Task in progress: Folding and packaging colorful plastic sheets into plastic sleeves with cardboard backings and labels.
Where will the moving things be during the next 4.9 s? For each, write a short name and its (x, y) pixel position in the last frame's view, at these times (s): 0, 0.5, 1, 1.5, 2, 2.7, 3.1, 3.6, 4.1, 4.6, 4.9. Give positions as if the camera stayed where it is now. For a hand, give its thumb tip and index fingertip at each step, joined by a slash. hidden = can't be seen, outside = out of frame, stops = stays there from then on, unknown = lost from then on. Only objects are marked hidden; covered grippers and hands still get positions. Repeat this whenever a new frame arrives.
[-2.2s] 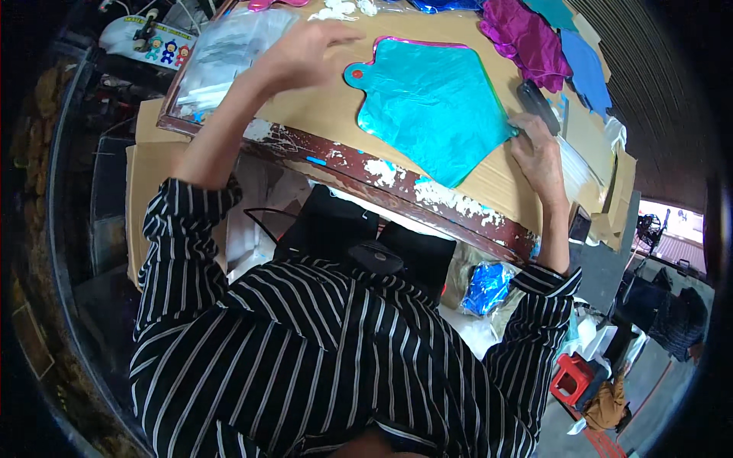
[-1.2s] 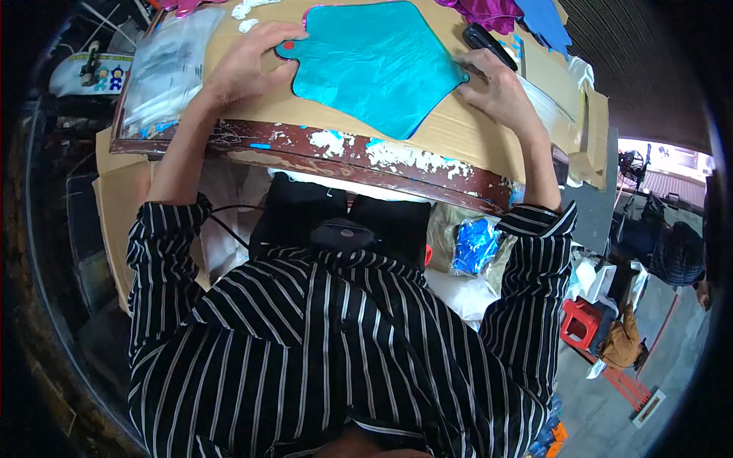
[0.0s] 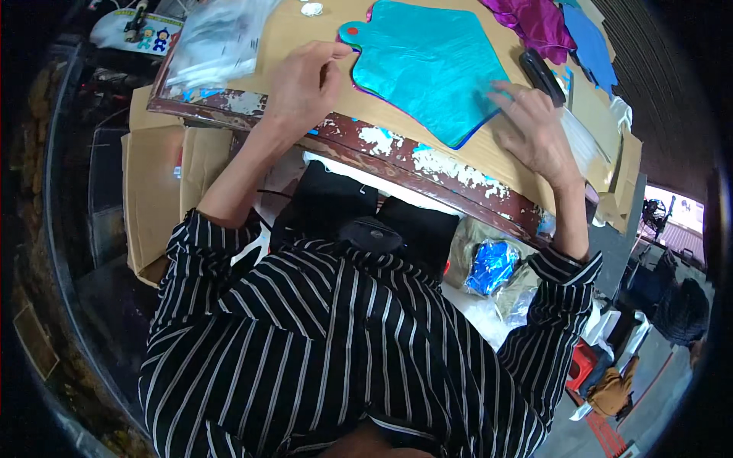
left hand: (336, 67)/(343, 55) (344, 71)/(360, 60) (342, 70)/(357, 62) (341, 69)/(356, 62) (348, 49)/(366, 24) stops
right hand: (509, 119)/(498, 88) (493, 122)/(482, 100) (484, 128)/(476, 112) (479, 132)/(473, 118) (515, 110)/(521, 81) (516, 111)/(513, 89) (518, 109)/(513, 90) (514, 103)/(510, 80) (515, 104)/(512, 87) stops

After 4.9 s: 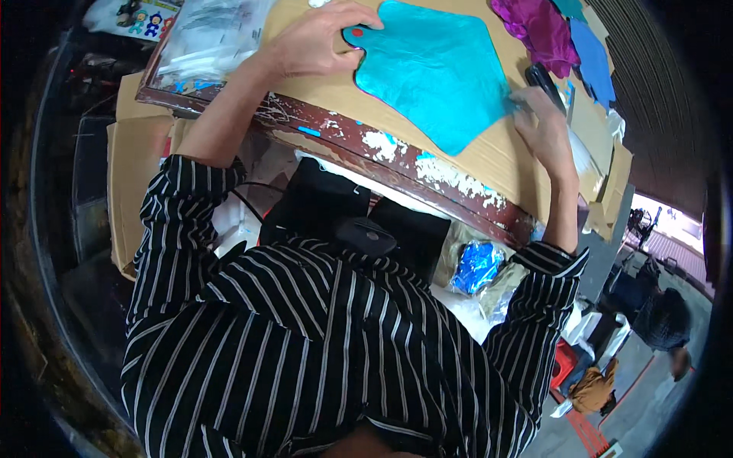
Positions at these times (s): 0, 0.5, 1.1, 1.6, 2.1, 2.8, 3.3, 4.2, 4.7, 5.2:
stack of teal and pink foil balloon sheets: (433, 73) (433, 75) (431, 78) (436, 71) (443, 62) (432, 56) (434, 54) (434, 58) stops
left hand: (356, 50)/(380, 25) (355, 50)/(381, 27) (347, 59)/(376, 31) (382, 107)/(395, 96) (390, 93)/(398, 67) (376, 54)/(362, 49) (377, 58)/(365, 50) (364, 70)/(359, 58) (371, 63)/(347, 56) (373, 57)/(351, 54)
right hand: (520, 115)/(516, 99) (518, 114)/(514, 99) (516, 116)/(511, 97) (493, 126)/(479, 103) (480, 120)/(484, 112) (502, 110)/(498, 107) (481, 114)/(483, 112) (482, 121)/(481, 116) (480, 112)/(480, 116) (475, 113)/(480, 120)

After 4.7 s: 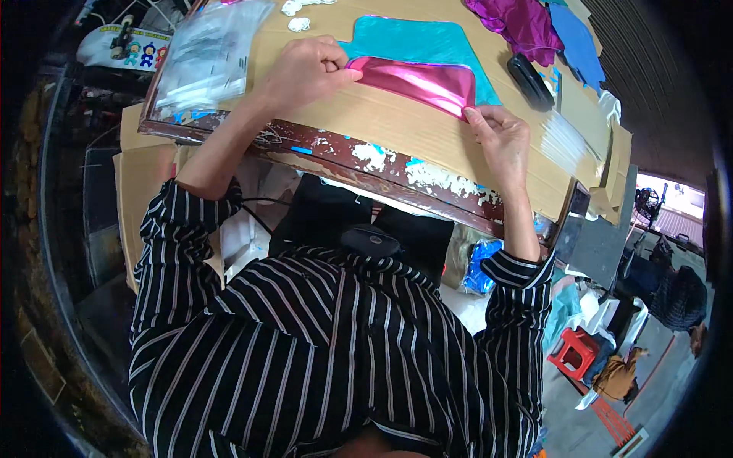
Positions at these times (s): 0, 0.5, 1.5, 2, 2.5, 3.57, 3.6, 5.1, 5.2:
left hand: (356, 76)/(332, 72) (358, 70)/(336, 69) (423, 99)/(450, 94) (391, 82)/(421, 73) (418, 99)/(436, 90) (427, 101)/(437, 94) (429, 101)/(437, 95) (409, 85)/(419, 79) (406, 85)/(417, 78)
right hand: (468, 112)/(469, 115) (464, 113)/(470, 119) (399, 150)/(430, 102) (419, 161)/(455, 113) (426, 152)/(458, 110) (465, 43)/(466, 40) (466, 44)/(466, 40) (463, 49)/(464, 37) (460, 50)/(458, 37)

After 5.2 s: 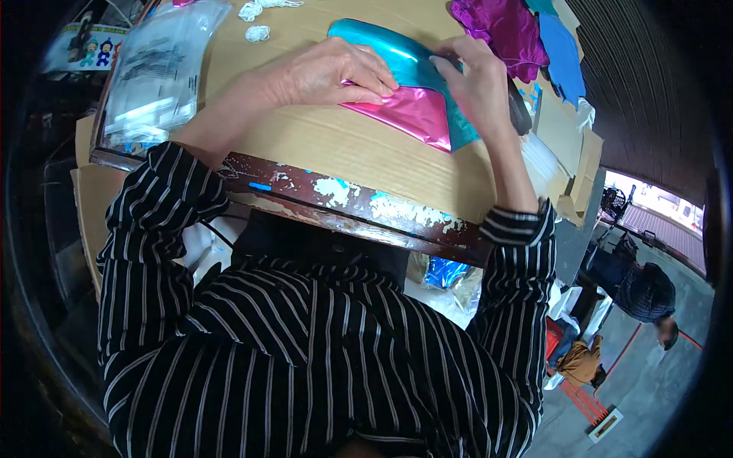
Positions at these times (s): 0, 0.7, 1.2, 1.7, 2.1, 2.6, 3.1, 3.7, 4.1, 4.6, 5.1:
stack of teal and pink foil balloon sheets: (397, 84) (392, 88) (389, 86) (390, 84) (396, 88) (392, 87) (390, 93) (409, 103) (397, 103) (398, 107) (396, 110)
left hand: (375, 103)/(388, 94) (374, 102)/(384, 92) (361, 78)/(364, 65) (367, 79)/(370, 67) (364, 72)/(374, 60) (405, 95)/(420, 87) (409, 95)/(422, 87) (408, 107)/(425, 100) (387, 70)/(395, 55) (371, 126)/(393, 79) (385, 127)/(412, 59)
right hand: (438, 62)/(438, 47) (420, 120)/(414, 106) (417, 134)/(411, 110) (418, 141)/(411, 113) (421, 145)/(411, 116) (416, 149)/(404, 119) (442, 104)/(432, 88) (434, 123)/(429, 112) (413, 139)/(412, 129) (408, 141)/(406, 129) (403, 144)/(405, 135)

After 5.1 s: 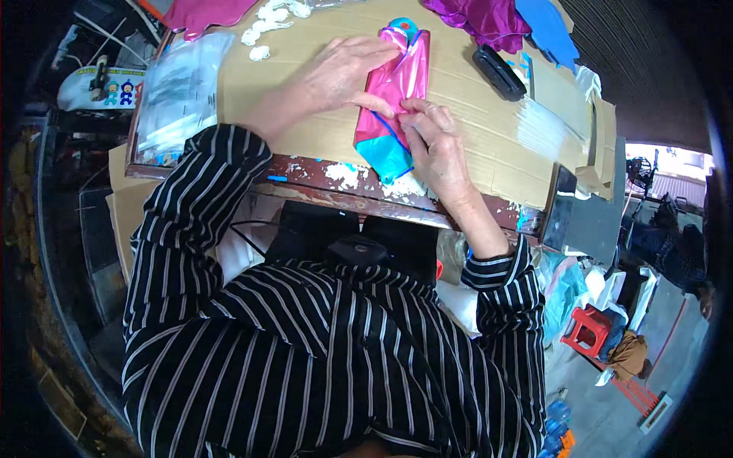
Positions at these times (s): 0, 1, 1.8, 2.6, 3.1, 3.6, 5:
left hand: (385, 118)/(396, 53) (354, 138)/(391, 63) (393, 137)/(397, 120) (396, 151)/(410, 123) (387, 132)/(396, 117) (390, 66)/(406, 49) (379, 161)/(388, 137)
right hand: (405, 130)/(404, 121) (403, 129)/(402, 116) (410, 117)/(424, 91) (436, 43)/(455, 53) (405, 115)/(401, 99) (400, 117)/(395, 96) (420, 76)/(414, 63)

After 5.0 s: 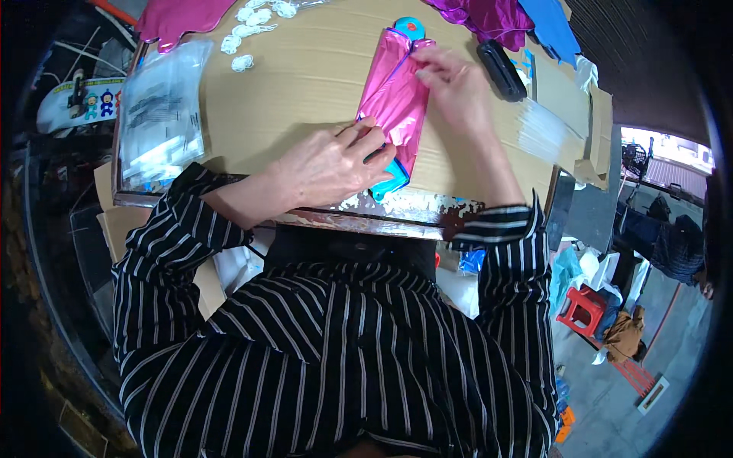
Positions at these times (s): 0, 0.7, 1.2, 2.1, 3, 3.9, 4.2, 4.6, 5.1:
stack of teal and pink foil balloon sheets: (393, 105) (398, 109) (393, 105) (393, 106) (388, 148) (389, 114) (394, 109) (396, 104) (396, 119)
left hand: (378, 172)/(387, 146) (383, 186)/(390, 147) (379, 177)/(384, 144) (349, 119)/(379, 114) (346, 162)/(366, 151) (361, 159)/(352, 145) (366, 141)/(353, 130) (367, 124)/(350, 129) (367, 147)/(346, 148)
right hand: (419, 76)/(412, 62) (388, 51)/(387, 51) (429, 107)/(421, 90) (404, 127)/(398, 108) (420, 163)/(409, 150) (412, 155)/(418, 153) (416, 144)/(424, 152) (409, 150)/(426, 161) (409, 163)/(432, 172)

